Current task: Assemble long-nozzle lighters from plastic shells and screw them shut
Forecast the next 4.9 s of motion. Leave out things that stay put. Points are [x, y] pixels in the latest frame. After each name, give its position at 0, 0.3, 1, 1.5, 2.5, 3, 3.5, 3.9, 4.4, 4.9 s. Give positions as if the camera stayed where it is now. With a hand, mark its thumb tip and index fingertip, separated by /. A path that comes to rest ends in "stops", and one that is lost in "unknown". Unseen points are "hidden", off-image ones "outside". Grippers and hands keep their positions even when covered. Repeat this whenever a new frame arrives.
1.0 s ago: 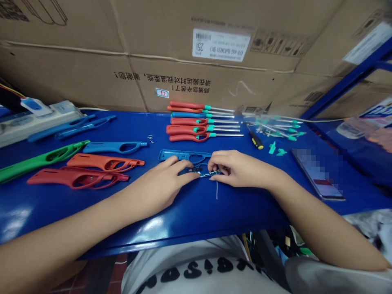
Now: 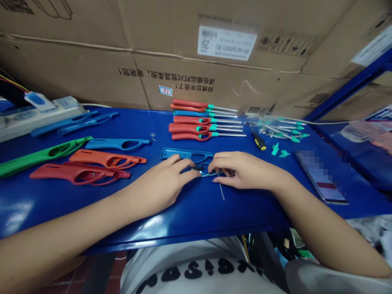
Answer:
teal plastic trigger: hidden hidden hidden hidden [276, 137] [229, 153] [230, 152] [231, 147] [231, 147] [225, 154]
metal nozzle with teal collar and tube: [219, 172] [220, 173] hidden hidden [240, 169] stops
left hand: [184, 179]/[201, 177] [185, 179]/[201, 177] [187, 179]/[202, 177] [186, 179]/[202, 179] [188, 177]/[198, 173] [186, 176]/[196, 170] [189, 178]/[198, 171] [190, 178]/[199, 169] [192, 177]/[201, 167] [189, 177]/[196, 169]
right hand: [217, 181]/[210, 176] [216, 182]/[210, 179] [215, 185]/[208, 176] [216, 182]/[209, 179] [275, 140]/[273, 139] [235, 149]/[231, 149] [232, 156]/[227, 155] [235, 149]/[221, 149] [224, 153]/[233, 146] [227, 158]/[231, 157]

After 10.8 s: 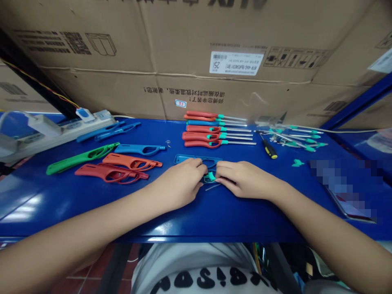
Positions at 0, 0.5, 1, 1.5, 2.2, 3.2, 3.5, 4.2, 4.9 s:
teal plastic trigger: [211, 176] [210, 176] [210, 176] [210, 176] [209, 176] [215, 175] [215, 175] [214, 174] [219, 177]
left hand: [199, 181]/[205, 177] [199, 182]/[205, 177] [200, 182]/[206, 177] [200, 182]/[207, 179] [200, 184]/[204, 177] [202, 182]/[214, 172] [205, 183]/[214, 171] [206, 183]/[212, 172] [209, 186]/[214, 178]

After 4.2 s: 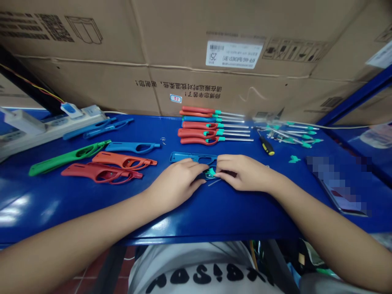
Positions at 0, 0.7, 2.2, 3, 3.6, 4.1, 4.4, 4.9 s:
clear gas tank with white valve: hidden hidden hidden [291, 123] [211, 169] [208, 161] [203, 160] [205, 163]
blue lighter shell half: [206, 176] hidden [215, 175] [214, 173] [209, 173] [204, 173] stops
left hand: [203, 181]/[209, 170] [206, 184]/[211, 176] [202, 180]/[211, 173] [204, 179]/[212, 166] [212, 175]/[215, 177] [210, 170]/[213, 166] [205, 161]/[205, 165] [208, 164]/[207, 169]
right hand: [216, 175]/[221, 179] [216, 180]/[224, 177] [272, 136]/[267, 135] [284, 126]/[284, 122] [212, 173]/[207, 160] [222, 159]/[214, 153] [216, 186]/[211, 169] [218, 177]/[215, 171]

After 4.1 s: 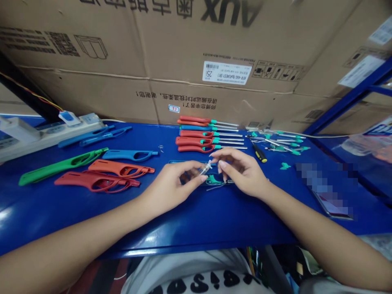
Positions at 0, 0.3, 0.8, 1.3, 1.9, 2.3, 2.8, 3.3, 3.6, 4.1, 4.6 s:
left hand: [207, 177]/[210, 173] [203, 169]/[202, 173] [206, 172]/[204, 177] [204, 173]/[200, 174] [204, 175]/[202, 176] [203, 171]/[203, 174] [203, 172]/[203, 175] [204, 173]/[204, 176] [204, 174]/[206, 178] [206, 175]/[206, 181] [205, 173]/[205, 182]
right hand: [218, 167]/[210, 161] [213, 193]/[208, 177] [214, 184]/[212, 178] [211, 175]/[213, 176] [210, 173]/[211, 174] [211, 170]/[210, 175] [211, 172]/[211, 175] [212, 172]/[211, 174] [212, 173]/[211, 175] [209, 172]/[210, 174] [208, 169]/[212, 175]

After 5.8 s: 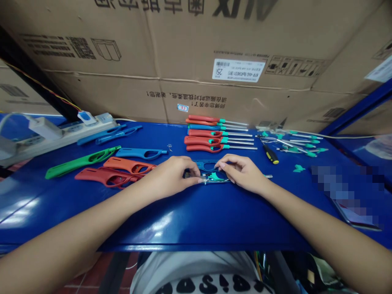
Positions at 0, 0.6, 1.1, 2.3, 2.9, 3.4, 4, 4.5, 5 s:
metal nozzle with teal collar and tube: [268, 176] [268, 176] [268, 176] [263, 174] [262, 175] [265, 175] [265, 171] [259, 171] [258, 172]
right hand: [219, 164]/[217, 169] [218, 168]/[215, 171] [217, 170]/[214, 172] [218, 181]/[211, 178] [218, 180]/[211, 179] [223, 180]/[210, 178] [224, 179]/[213, 177] [222, 186]/[206, 180] [220, 188]/[206, 180]

